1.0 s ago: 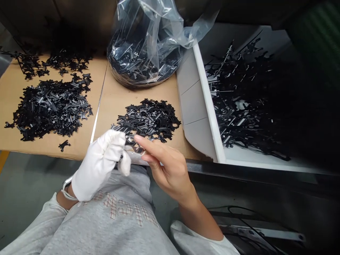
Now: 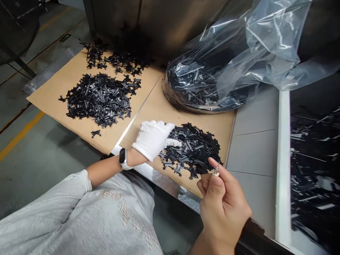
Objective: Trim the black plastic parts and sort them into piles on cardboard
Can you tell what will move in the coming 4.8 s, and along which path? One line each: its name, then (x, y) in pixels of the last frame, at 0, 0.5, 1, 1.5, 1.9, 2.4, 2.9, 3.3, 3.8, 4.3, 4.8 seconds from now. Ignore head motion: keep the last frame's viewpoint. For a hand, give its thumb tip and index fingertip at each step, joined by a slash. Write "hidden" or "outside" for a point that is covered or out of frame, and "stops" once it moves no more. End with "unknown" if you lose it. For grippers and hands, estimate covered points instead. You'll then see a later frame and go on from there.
utility knife: (216, 172) (197, 171) (182, 182) (178, 191) (178, 190) (183, 193) (190, 195) (190, 195) (192, 194) (232, 190) (225, 185)
black plastic part: (96, 133) (97, 138) (161, 165) (163, 168) (164, 174) (169, 179) (174, 182) (179, 184) (166, 179) (185, 177) (184, 174)
left hand: (179, 140)/(165, 129) (97, 139)/(96, 136) (157, 155)/(151, 147) (168, 158)/(167, 159) (166, 171)/(177, 161) (173, 171)/(179, 162) unknown
right hand: (211, 173)/(206, 159) (192, 171)/(180, 163) (156, 166)/(155, 168) (172, 193)/(173, 164) (164, 190)/(180, 164) (167, 193)/(191, 171) (174, 196)/(203, 169) (173, 196)/(202, 172) (177, 195)/(193, 170) (204, 176)/(181, 168) (186, 168)/(186, 173)

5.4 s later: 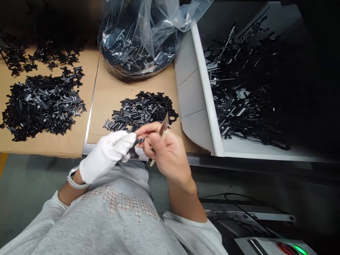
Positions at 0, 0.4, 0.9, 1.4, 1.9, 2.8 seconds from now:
utility knife: (162, 132) (142, 152) (152, 143) (167, 139) (159, 139) (145, 139)
black plastic part: (137, 142) (133, 150) (131, 167) hidden hidden hidden
left hand: (137, 133)/(129, 149) (132, 137)/(128, 152) (134, 143)/(126, 159) (125, 110)/(118, 111) (82, 117)/(76, 117) (74, 105)/(72, 109)
right hand: (149, 132)/(136, 136) (139, 155)/(128, 135) (148, 148)/(136, 130) (166, 138)/(158, 122) (153, 138)/(147, 127) (141, 141)/(135, 132)

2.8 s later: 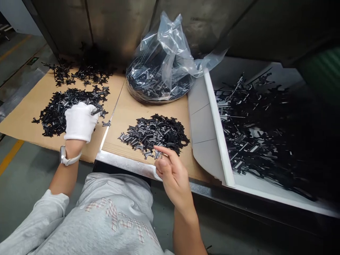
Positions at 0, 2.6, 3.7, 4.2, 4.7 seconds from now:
utility knife: (159, 154) (181, 160) (178, 155) (170, 159) (160, 163)
black plastic part: (96, 111) (155, 158) (148, 156) (147, 157) (146, 161)
right hand: (156, 155)/(149, 147) (160, 155)/(147, 152) (156, 150)/(159, 162) (175, 161)/(153, 147) (157, 167)/(146, 150)

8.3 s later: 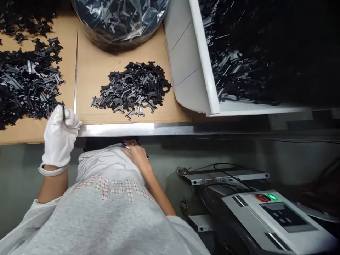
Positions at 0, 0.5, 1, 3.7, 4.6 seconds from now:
utility knife: hidden hidden (118, 136) (100, 119) (109, 120)
black plastic part: (63, 111) (64, 129) (37, 144) (85, 131) (96, 122)
left hand: (59, 102)/(65, 120) (60, 123)/(67, 137) (29, 139)/(43, 151) (75, 118)/(87, 141) (91, 116)/(94, 129)

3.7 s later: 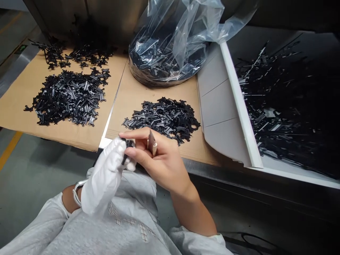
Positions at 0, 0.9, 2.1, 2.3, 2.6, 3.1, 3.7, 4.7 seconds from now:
utility knife: (152, 145) (154, 147) (147, 168) (152, 156) (162, 153) (179, 114) (159, 137) (146, 157)
black plastic part: (128, 149) (137, 142) (136, 147) (136, 148) (141, 144) (170, 114) hidden hidden
black plastic part: hidden hidden hidden hidden hidden (91, 121) (134, 139) (140, 150)
left hand: (128, 137)/(124, 158) (139, 138)/(133, 148) (137, 145)/(131, 156) (138, 144)/(132, 154) (141, 140)/(137, 148) (92, 123)/(90, 126) (133, 140)/(128, 139) (143, 144)/(152, 153)
right hand: (122, 148)/(116, 140) (156, 149)/(141, 128) (140, 170)/(138, 137) (147, 164)/(143, 135) (138, 153)/(137, 138) (168, 115)/(174, 108) (134, 132)/(133, 132) (140, 160)/(131, 130)

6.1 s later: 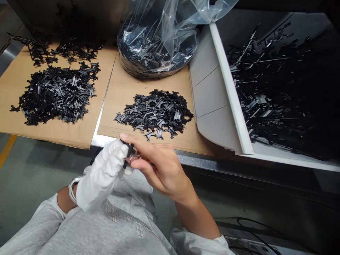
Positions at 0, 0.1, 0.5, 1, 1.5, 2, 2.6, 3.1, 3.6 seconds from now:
utility knife: (134, 159) (134, 159) (132, 156) (131, 157) (149, 161) (139, 155) (135, 161) (128, 154) (129, 152)
black plastic part: (128, 153) (128, 154) (125, 154) (124, 154) (119, 150) (116, 151) (122, 152) stops
right hand: (128, 163)/(113, 135) (128, 162)/(112, 135) (129, 160)/(109, 140) (129, 163)/(111, 138) (149, 167)/(125, 137) (139, 161)/(127, 155) (118, 177)/(115, 156) (116, 167)/(112, 159) (117, 167)/(112, 154)

